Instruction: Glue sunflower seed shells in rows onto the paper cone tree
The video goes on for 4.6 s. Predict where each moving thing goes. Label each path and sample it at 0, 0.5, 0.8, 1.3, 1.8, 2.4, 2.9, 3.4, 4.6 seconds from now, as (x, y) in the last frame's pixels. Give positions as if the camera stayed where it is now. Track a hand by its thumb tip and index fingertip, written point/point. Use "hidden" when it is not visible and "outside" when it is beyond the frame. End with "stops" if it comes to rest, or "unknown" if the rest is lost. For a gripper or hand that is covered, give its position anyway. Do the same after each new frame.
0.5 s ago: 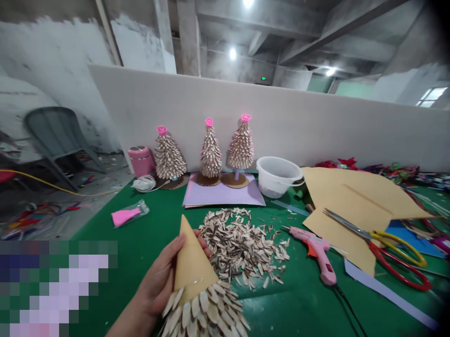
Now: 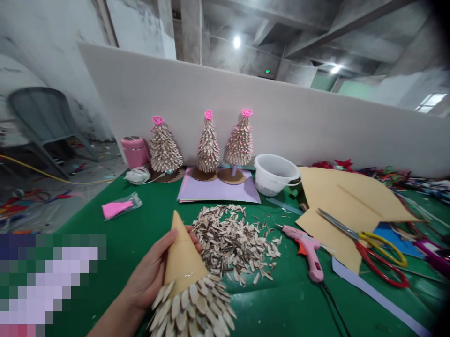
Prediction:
paper cone partly covered with seed shells: (187, 279) (177, 277) (181, 277) stops
sunflower seed shell: hidden hidden hidden hidden hidden hidden (223, 236) (238, 225) (217, 241)
left hand: (184, 236)/(190, 230) (172, 229)/(180, 225) (177, 230)/(185, 227) (176, 231)/(182, 227) (177, 230)/(183, 227) (177, 230)/(184, 227) (177, 231)/(183, 228) (175, 229)/(182, 228) (171, 228)/(180, 227)

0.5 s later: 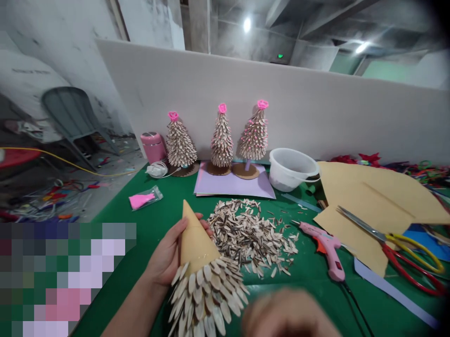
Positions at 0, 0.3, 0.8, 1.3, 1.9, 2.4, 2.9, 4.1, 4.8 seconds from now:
sunflower seed shell: hidden hidden hidden hidden hidden (239, 228) (255, 219) (237, 234) (224, 276)
right hand: (278, 261)/(262, 256) (257, 219)/(254, 214) (237, 230)/(236, 226) (243, 224)/(244, 228) (251, 229)/(247, 227) (241, 227)/(244, 231) (257, 216)/(254, 215) (240, 239)/(237, 235) (239, 289)/(227, 286)

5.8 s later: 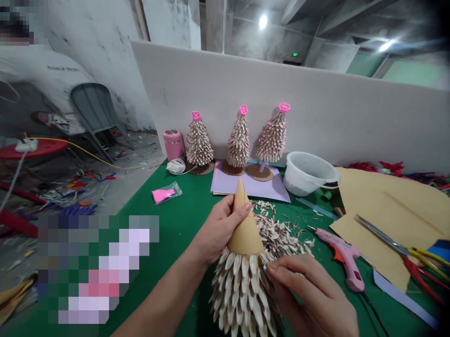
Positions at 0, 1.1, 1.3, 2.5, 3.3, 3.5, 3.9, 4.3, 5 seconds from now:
paper cone partly covered with seed shells: (245, 251) (243, 253) (244, 253) (244, 254) (243, 254) (243, 253) (221, 237) stops
left hand: (254, 205)/(252, 206) (255, 206)/(251, 206) (254, 204)/(251, 207) (254, 205)/(251, 207) (253, 204)/(251, 206) (252, 204)/(250, 206) (224, 190)/(223, 187) stops
right hand: (277, 280)/(268, 273) (274, 284)/(261, 277) (273, 285)/(259, 278) (272, 284)/(258, 279) (275, 289)/(263, 277) (297, 282)/(286, 262) (290, 238)/(287, 230) (261, 223)/(261, 218) (254, 215)/(254, 210)

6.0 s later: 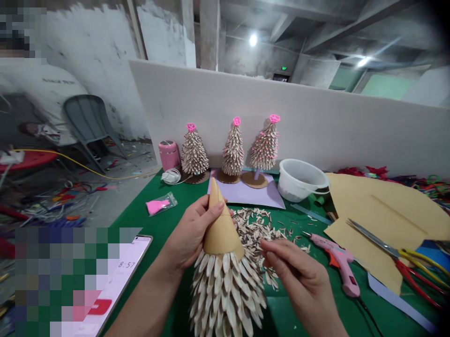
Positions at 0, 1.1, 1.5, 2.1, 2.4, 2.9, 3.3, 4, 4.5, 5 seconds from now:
paper cone partly covered with seed shells: (223, 253) (225, 257) (225, 258) (225, 258) (225, 259) (224, 259) (225, 260) (226, 261) (225, 263) (228, 266)
sunflower seed shell: (259, 243) (245, 265) (250, 263) (244, 265) (243, 265) (243, 265) (244, 266) (246, 269) hidden hidden
left hand: (228, 203)/(226, 202) (231, 206)/(230, 207) (232, 208)/(231, 208) (232, 207)/(231, 207) (234, 207)/(232, 207) (233, 208)/(231, 208) (233, 207)/(231, 207) (233, 208)/(231, 208) (234, 209)/(233, 210) (237, 212)/(237, 214)
right hand: (269, 259)/(261, 249) (257, 282)/(249, 276) (262, 276)/(256, 273) (255, 277)/(246, 275) (254, 280)/(245, 277) (254, 279)/(245, 275) (253, 278)/(246, 276) (267, 287)/(262, 276) (251, 301)/(245, 275) (251, 296)/(242, 279)

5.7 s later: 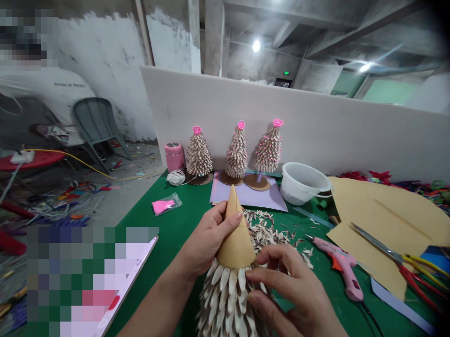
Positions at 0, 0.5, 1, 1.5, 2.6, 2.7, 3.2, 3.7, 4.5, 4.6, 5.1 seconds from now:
paper cone partly covered with seed shells: (235, 263) (235, 264) (236, 263) (236, 263) (228, 294) (225, 295) (231, 282) (230, 284) stops
left hand: (244, 212)/(244, 215) (245, 212)/(243, 215) (244, 213)/(245, 215) (243, 213)/(244, 215) (230, 237)/(230, 235) (228, 239)/(229, 237) (227, 236)/(231, 234) (225, 240)/(231, 238) stops
right hand: (256, 291)/(247, 277) (265, 296)/(258, 271) (266, 287)/(255, 274) (264, 286)/(253, 276) (287, 237)/(285, 239) (284, 232)/(281, 232) (256, 234)/(257, 231) (265, 226)/(258, 226) (273, 225)/(268, 216) (272, 225)/(269, 216) (284, 221)/(282, 210)

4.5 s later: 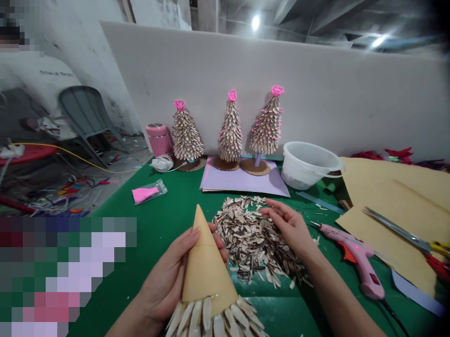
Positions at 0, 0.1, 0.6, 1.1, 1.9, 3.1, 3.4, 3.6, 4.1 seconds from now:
paper cone partly covered with seed shells: (210, 289) (210, 290) (208, 293) (206, 294) (208, 298) (208, 306) (208, 306) (209, 306) (224, 293)
sunflower seed shell: hidden hidden hidden hidden hidden hidden (265, 208) (261, 219) (260, 227)
left hand: (205, 232)/(214, 229) (205, 232)/(214, 229) (204, 234)/(213, 231) (203, 233)/(211, 230) (206, 235)/(214, 232) (203, 235)/(212, 233) (203, 236)/(213, 234) (203, 237)/(213, 234) (218, 230)/(226, 228)
right hand: (269, 211)/(264, 202) (269, 212)/(266, 202) (283, 207)/(281, 194) (275, 207)/(273, 200) (259, 218)/(260, 214) (256, 213)/(256, 210) (264, 209)/(265, 214) (265, 221)/(264, 221) (263, 230)/(260, 224)

